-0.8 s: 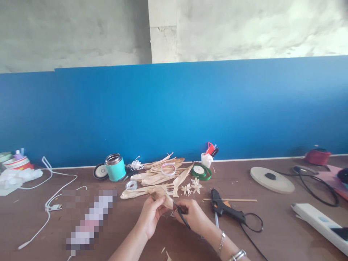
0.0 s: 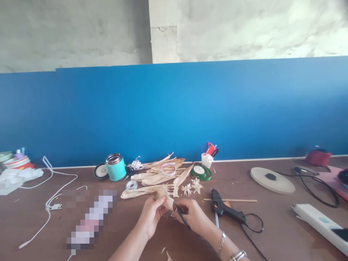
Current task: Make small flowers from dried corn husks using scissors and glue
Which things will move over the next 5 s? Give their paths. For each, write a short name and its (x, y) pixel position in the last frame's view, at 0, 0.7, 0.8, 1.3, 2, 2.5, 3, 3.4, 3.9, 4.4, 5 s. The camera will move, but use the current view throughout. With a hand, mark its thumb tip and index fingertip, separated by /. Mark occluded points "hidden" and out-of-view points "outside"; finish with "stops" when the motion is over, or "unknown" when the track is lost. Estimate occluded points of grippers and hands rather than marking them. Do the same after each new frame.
dried corn husk piece with fringed edge: (166, 201) (157, 194) (157, 194) (159, 197) (163, 198) (162, 193) (162, 193) (162, 193) (164, 195) (159, 195) (160, 195)
left hand: (166, 196)/(165, 195) (157, 190)/(155, 188) (156, 190)/(154, 188) (159, 192)/(159, 189) (164, 195)/(162, 191) (167, 200)/(163, 190) (167, 200)/(163, 190) (167, 202)/(163, 192) (170, 200)/(169, 195) (161, 190)/(160, 190) (162, 191)/(161, 190)
right hand: (175, 215)/(173, 216) (174, 220)/(173, 219) (175, 220)/(173, 219) (174, 219)/(173, 218) (173, 219)/(172, 218) (172, 219)/(172, 218) (173, 219)/(173, 219) (173, 220)/(173, 219) (175, 217)/(175, 217) (171, 221)/(172, 219) (170, 220)/(172, 219)

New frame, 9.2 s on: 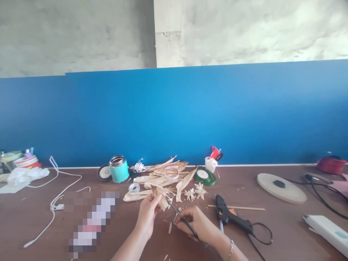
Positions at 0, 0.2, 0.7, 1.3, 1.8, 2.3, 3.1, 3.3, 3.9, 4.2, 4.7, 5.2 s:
right hand: (175, 227)/(176, 228) (175, 227)/(177, 228) (176, 228)/(177, 227) (179, 229)/(177, 229) (180, 229)/(177, 228) (181, 226)/(180, 229) (184, 230)/(180, 231) (184, 230)/(180, 230) (185, 231)/(180, 233) (184, 229)/(180, 230) stops

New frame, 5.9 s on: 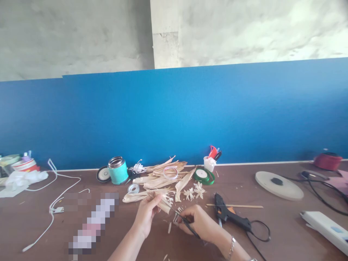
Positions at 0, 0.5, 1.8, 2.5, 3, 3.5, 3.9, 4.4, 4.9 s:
left hand: (163, 196)/(162, 198) (162, 195)/(163, 197) (167, 199)/(165, 201) (167, 199)/(167, 202) (161, 194)/(160, 193) (165, 198)/(163, 196) (165, 201)/(161, 193) (171, 205)/(167, 194) (171, 207)/(163, 189)
right hand: (182, 227)/(179, 229) (184, 224)/(180, 226) (179, 221)/(177, 224) (179, 222)/(178, 226) (176, 228)/(177, 225) (174, 226)/(176, 226) (174, 227)/(175, 225) (172, 224)/(174, 224) (173, 227)/(176, 226)

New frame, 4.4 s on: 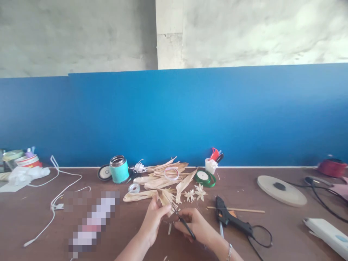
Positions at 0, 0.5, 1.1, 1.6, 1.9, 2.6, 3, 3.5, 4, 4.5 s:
left hand: (171, 205)/(168, 195) (172, 208)/(164, 189) (171, 207)/(164, 186) (169, 209)/(165, 189) (168, 209)/(165, 188) (170, 211)/(166, 190) (171, 214)/(169, 193) (170, 216)/(168, 194) (171, 216)/(171, 196) (173, 217)/(169, 195)
right hand: (172, 225)/(174, 225) (172, 228)/(175, 228) (173, 226)/(176, 226) (173, 227)/(176, 227) (173, 228)/(176, 227) (174, 229)/(176, 229) (175, 231)/(177, 230) stops

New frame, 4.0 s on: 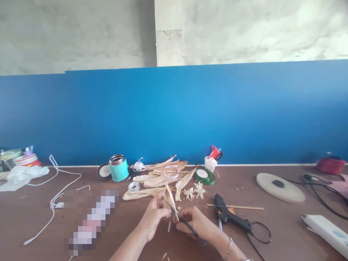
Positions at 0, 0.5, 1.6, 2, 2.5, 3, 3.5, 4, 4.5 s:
left hand: (170, 213)/(171, 194) (173, 215)/(169, 193) (164, 196)/(158, 189) (164, 198)/(159, 190) (162, 196)/(155, 187) (161, 196)/(155, 188) (162, 196)/(155, 187) (162, 196)/(156, 189) (162, 197)/(158, 189)

